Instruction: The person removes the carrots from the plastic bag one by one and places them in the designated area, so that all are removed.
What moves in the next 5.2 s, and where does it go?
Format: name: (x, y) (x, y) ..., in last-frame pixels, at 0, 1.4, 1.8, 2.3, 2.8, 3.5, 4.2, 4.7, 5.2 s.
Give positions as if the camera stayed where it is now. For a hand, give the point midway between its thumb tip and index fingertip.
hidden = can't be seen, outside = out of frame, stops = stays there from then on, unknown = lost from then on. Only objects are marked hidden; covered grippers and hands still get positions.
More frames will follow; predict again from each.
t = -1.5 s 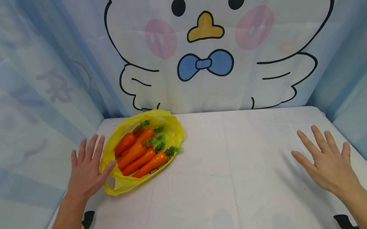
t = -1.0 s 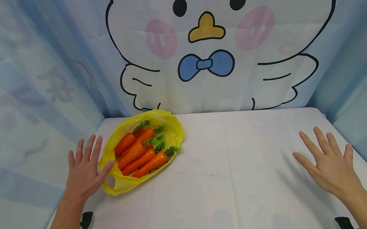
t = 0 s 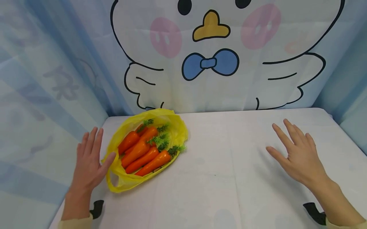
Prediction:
left hand: (112, 140) (117, 134) (118, 135) (120, 135) stops
right hand: (270, 136) (199, 134) (182, 138) (162, 143) (155, 148) (153, 153) (157, 157) (158, 158) (160, 160)

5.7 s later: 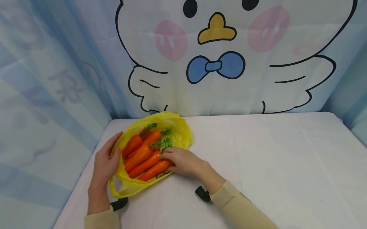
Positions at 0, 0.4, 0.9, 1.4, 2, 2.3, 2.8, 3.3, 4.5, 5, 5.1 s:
slim orange toy carrot: (158, 169) (156, 168) (155, 165) (158, 159) (165, 149) (171, 142) (181, 134) (192, 130) (208, 125) (212, 126) (213, 126)
right hand: (164, 164) (164, 163) (165, 160) (168, 154) (177, 146) (182, 141) (192, 133) (203, 130) (217, 125) (221, 126) (221, 126)

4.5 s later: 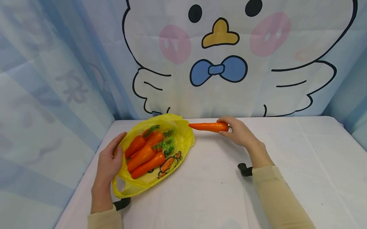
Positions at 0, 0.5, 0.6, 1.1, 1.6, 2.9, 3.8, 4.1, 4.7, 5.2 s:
right hand: (219, 127) (223, 128) (223, 128) (224, 129) (223, 129) (221, 123) (206, 123) (198, 124) (180, 130) (166, 138)

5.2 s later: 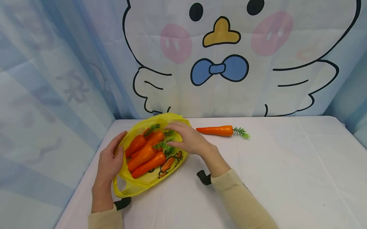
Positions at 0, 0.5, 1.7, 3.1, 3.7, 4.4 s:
right hand: (166, 137) (155, 143) (143, 154) (146, 157) (147, 157) (153, 150)

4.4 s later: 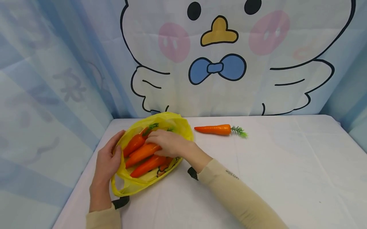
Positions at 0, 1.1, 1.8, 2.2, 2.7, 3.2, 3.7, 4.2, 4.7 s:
plump orange toy carrot: (144, 153) (177, 137) (202, 135) (212, 136) (217, 137) (215, 138) stops
right hand: (152, 149) (186, 136) (211, 135) (221, 136) (223, 136) (221, 138) (220, 139) (222, 139) (223, 137)

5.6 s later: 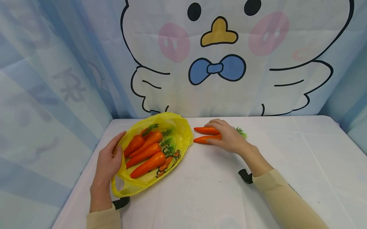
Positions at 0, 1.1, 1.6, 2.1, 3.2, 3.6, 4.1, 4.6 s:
right hand: (206, 135) (171, 141) (163, 145) (159, 147) (156, 154) (156, 157) (157, 159) (157, 160)

